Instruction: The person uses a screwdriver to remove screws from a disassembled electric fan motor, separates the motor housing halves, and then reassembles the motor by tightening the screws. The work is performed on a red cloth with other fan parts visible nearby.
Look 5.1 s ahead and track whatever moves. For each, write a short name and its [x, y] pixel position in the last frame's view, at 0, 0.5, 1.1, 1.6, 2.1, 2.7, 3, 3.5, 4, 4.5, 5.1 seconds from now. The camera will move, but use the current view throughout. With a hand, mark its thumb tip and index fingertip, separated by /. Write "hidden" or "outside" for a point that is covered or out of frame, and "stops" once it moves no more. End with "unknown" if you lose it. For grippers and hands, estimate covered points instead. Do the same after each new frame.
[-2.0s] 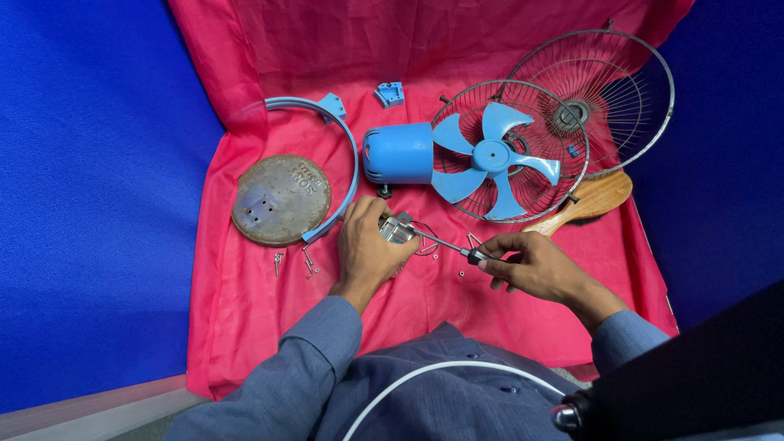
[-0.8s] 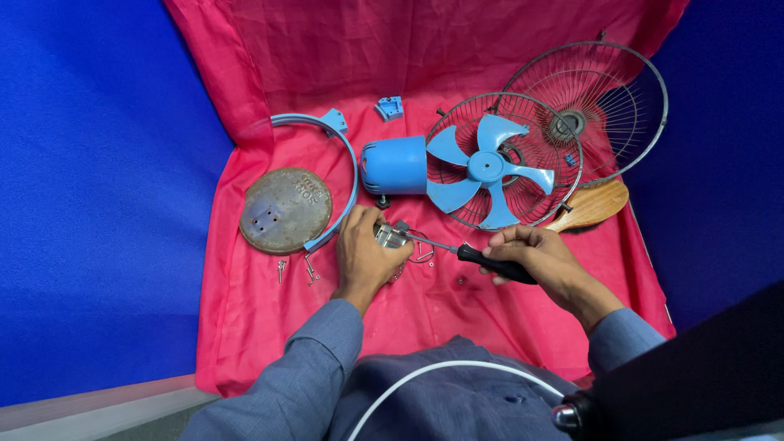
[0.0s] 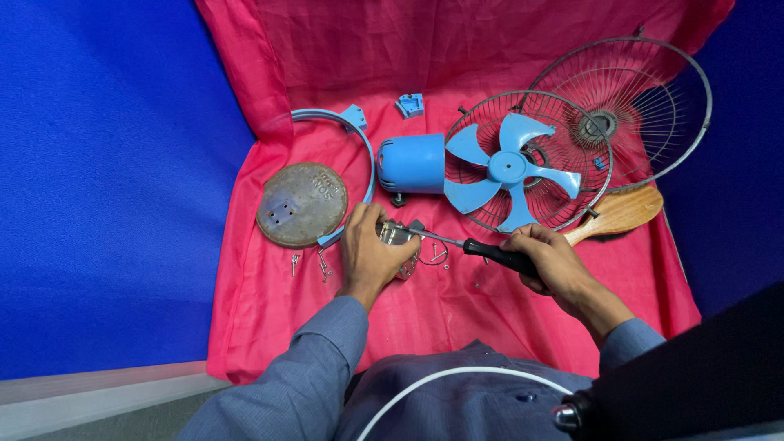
right hand: [509, 241]/[513, 247] [510, 257]/[508, 240] [502, 265]/[505, 250] [503, 265]/[506, 247] [503, 273]/[505, 256] [497, 279]/[515, 264] [508, 253]/[513, 274] [503, 276]/[518, 267] [501, 261]/[507, 282] [498, 276]/[509, 267] [497, 276]/[506, 266]

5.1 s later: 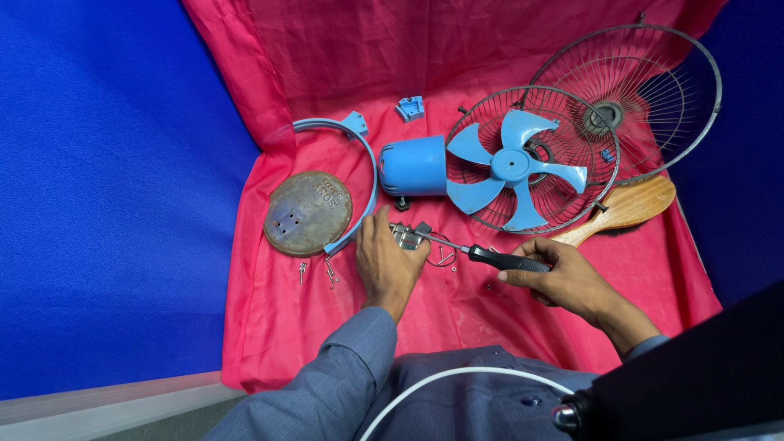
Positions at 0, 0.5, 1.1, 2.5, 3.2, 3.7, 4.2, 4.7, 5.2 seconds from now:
black-handled screwdriver: [474, 252] [474, 253] [475, 251] [480, 249] [486, 245] stops
right hand: [503, 277]/[512, 267] [502, 278]/[511, 267] [503, 275]/[514, 266] [503, 272]/[518, 261] [513, 266]/[525, 256] [510, 265]/[524, 256] [519, 274]/[526, 251] [525, 246]/[533, 271] [524, 248]/[534, 261]

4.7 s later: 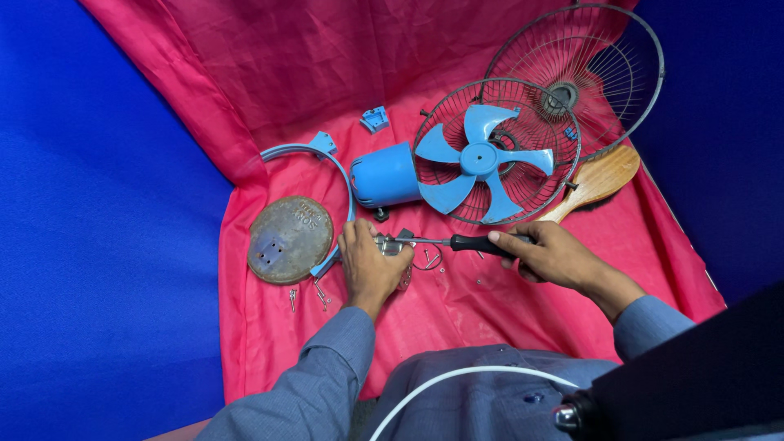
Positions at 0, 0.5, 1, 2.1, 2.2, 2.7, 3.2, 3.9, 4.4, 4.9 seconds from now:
right hand: [494, 239]/[507, 261] [493, 241]/[506, 252] [492, 264]/[504, 242] [496, 234]/[514, 269] [496, 235]/[509, 265] [493, 256]/[498, 251] [491, 237]/[494, 257] [492, 250]/[489, 240] [492, 238]/[493, 251] [492, 249]/[491, 242]

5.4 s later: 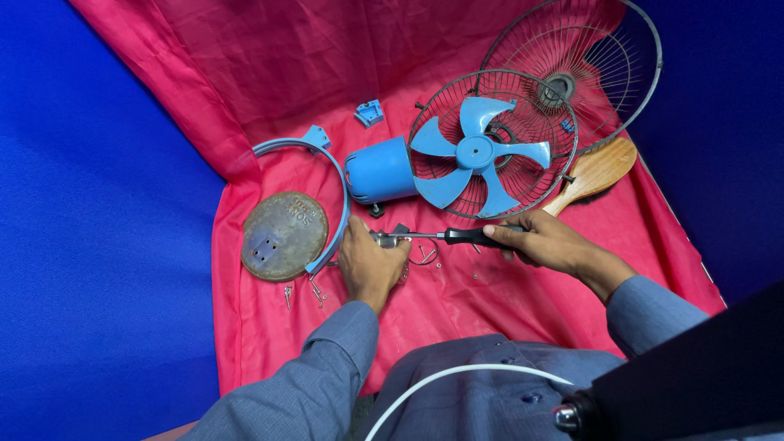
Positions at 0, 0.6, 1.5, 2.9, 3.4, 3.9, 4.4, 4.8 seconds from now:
black-handled screwdriver: [450, 235] [451, 237] [449, 237] [449, 237] [450, 238] [460, 240] [506, 190] [558, 190]
left hand: [406, 242]/[366, 229] [406, 243]/[367, 228] [402, 247]/[356, 224] [410, 258]/[370, 234] [405, 257]/[373, 233] [411, 259]/[380, 229] [414, 255]/[374, 228] [412, 250]/[368, 228]
right hand: [486, 231]/[506, 258] [494, 255]/[499, 240] [480, 236]/[498, 252] [485, 230]/[496, 251] [488, 222]/[493, 251] [497, 228]/[497, 257] [543, 196]/[529, 220] [537, 230]/[535, 218]

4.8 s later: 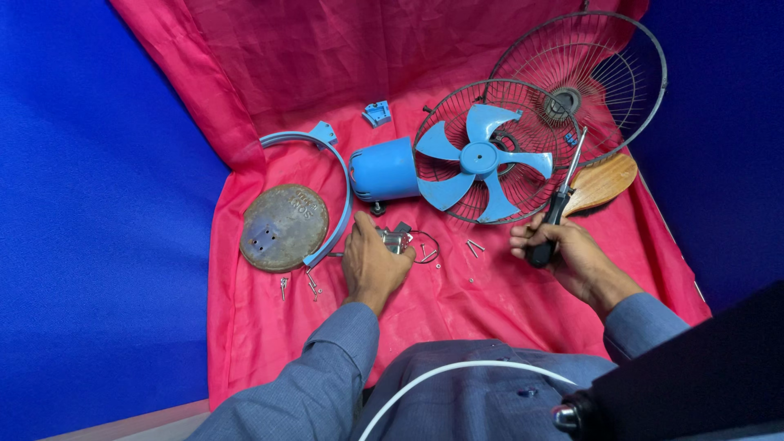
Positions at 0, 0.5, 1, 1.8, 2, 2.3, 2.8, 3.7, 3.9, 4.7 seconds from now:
black-handled screwdriver: [559, 201] [585, 206] [495, 234] [461, 241] [461, 244] [466, 243] [470, 237] [479, 225] [484, 219] [415, 227]
left hand: [411, 249]/[369, 224] [408, 246]/[368, 225] [411, 257]/[358, 215] [404, 264]/[358, 265] [407, 263]/[359, 266] [410, 263]/[361, 266] [409, 263]/[363, 266] [412, 252]/[375, 230] [415, 249]/[373, 219] [402, 256]/[376, 235]
right hand: [535, 239]/[534, 226] [555, 227]/[558, 225] [485, 254]/[489, 248] [473, 260]/[468, 248] [471, 264]/[472, 252] [473, 264]/[470, 253] [472, 256]/[474, 253] [473, 252]/[478, 245] [473, 246]/[474, 240] [412, 264]/[417, 257]

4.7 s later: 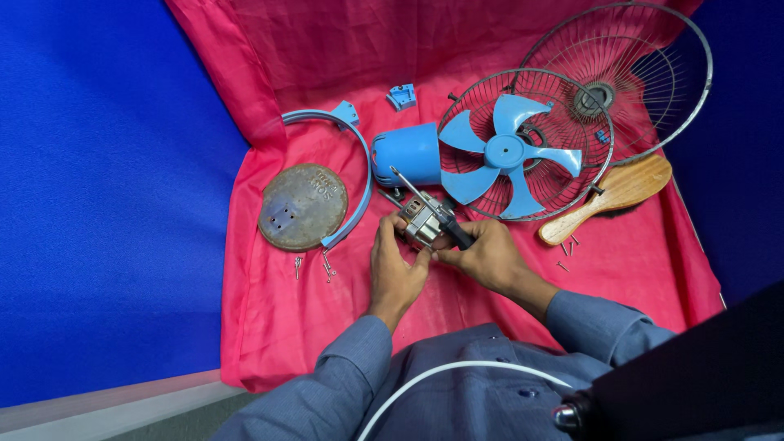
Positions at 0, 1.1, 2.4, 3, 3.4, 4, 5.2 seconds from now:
black-handled screwdriver: [443, 219] [432, 243] [431, 246] [451, 241] [461, 234] [582, 221] [514, 215]
left hand: [428, 248]/[403, 225] [419, 248]/[408, 226] [428, 249]/[414, 237] [438, 254]/[424, 243] [440, 254]/[424, 242] [442, 252]/[421, 241] [436, 250]/[428, 238]
right hand: [437, 257]/[443, 250] [439, 262]/[438, 249] [445, 261]/[436, 244] [455, 254]/[458, 241] [461, 255]/[466, 245] [562, 222]/[564, 229] [482, 238]/[480, 238]

